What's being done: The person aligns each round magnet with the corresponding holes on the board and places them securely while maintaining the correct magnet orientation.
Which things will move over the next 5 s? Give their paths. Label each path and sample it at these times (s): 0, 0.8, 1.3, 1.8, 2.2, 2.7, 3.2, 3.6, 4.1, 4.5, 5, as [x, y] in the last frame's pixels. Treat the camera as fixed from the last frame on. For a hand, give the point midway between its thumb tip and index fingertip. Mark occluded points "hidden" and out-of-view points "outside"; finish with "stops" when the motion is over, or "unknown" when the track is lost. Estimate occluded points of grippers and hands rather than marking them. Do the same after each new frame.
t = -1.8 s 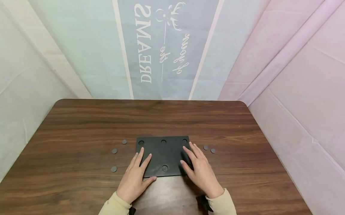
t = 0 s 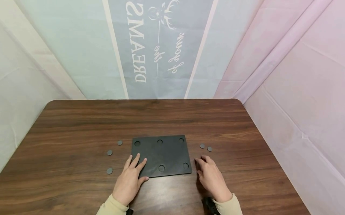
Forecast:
right hand: [199, 166] [203, 166] [204, 171] [202, 170] [197, 165] [191, 168] stops

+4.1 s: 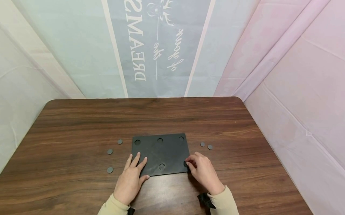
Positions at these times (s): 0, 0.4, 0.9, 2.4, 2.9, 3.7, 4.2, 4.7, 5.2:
right hand: [189, 166] [188, 165] [189, 166] [203, 150] [203, 150] [200, 153] [201, 154] [200, 154] [193, 155]

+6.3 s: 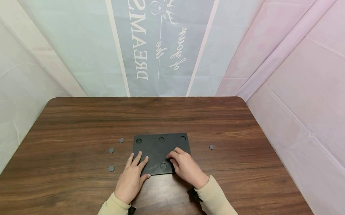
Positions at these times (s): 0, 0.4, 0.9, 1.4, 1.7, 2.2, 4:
right hand: [170, 162] [166, 165] [164, 167] [163, 167] [163, 167] [163, 167] [187, 155]

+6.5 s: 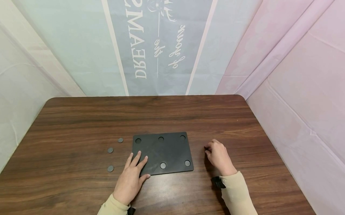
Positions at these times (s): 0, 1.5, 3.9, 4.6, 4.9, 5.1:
round gray magnet: hidden [196, 144] [182, 138] stops
right hand: [209, 151] [199, 145] [185, 138] [184, 140] stops

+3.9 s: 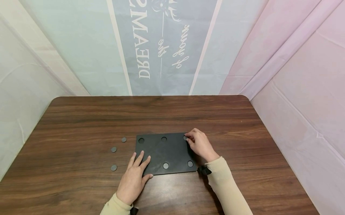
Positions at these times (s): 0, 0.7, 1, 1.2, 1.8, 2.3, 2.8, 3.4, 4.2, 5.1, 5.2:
right hand: [188, 139] [187, 141] [187, 141] [188, 143] [189, 151] [188, 160] [187, 166] [187, 167] unknown

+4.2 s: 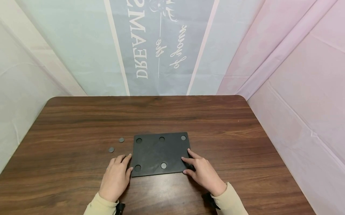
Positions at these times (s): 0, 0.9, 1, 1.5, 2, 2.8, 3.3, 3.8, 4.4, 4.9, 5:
left hand: [133, 163] [114, 168] [114, 169] [114, 169] [121, 168] [136, 166] [140, 170] stops

